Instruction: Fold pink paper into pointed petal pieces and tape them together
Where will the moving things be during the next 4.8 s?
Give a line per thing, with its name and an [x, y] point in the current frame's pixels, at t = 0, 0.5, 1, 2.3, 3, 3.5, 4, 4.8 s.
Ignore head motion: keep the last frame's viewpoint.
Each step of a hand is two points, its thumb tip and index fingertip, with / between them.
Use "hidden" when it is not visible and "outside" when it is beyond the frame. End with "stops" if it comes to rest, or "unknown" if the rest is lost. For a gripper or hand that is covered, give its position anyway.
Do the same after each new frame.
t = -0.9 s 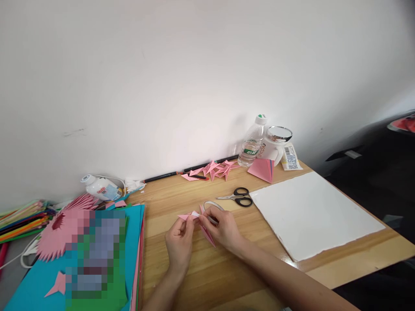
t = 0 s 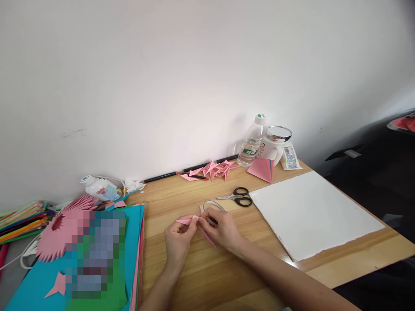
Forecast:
pink folded paper petal: [187, 221] [189, 224] [183, 220] [173, 204] stops
pink folded paper petal: hidden hidden hidden [200, 218] [194, 219] [190, 215] [197, 213] [199, 219]
thin white tape roll: [213, 210] [207, 215] [206, 219] [218, 205] [210, 206] [208, 211] [214, 207] [218, 208]
left hand: [197, 219]/[198, 219] [199, 226]/[201, 226] [195, 221]/[196, 222] [174, 211]/[161, 197] [194, 220]/[196, 218] [197, 220]/[198, 216] [196, 217]/[195, 219] [200, 220]/[200, 223]
right hand: [202, 219]/[206, 226] [203, 222]/[210, 231] [206, 220]/[213, 229] [204, 220]/[203, 193] [202, 220]/[205, 190] [203, 215]/[202, 199] [201, 219]/[205, 226] [204, 223]/[206, 229]

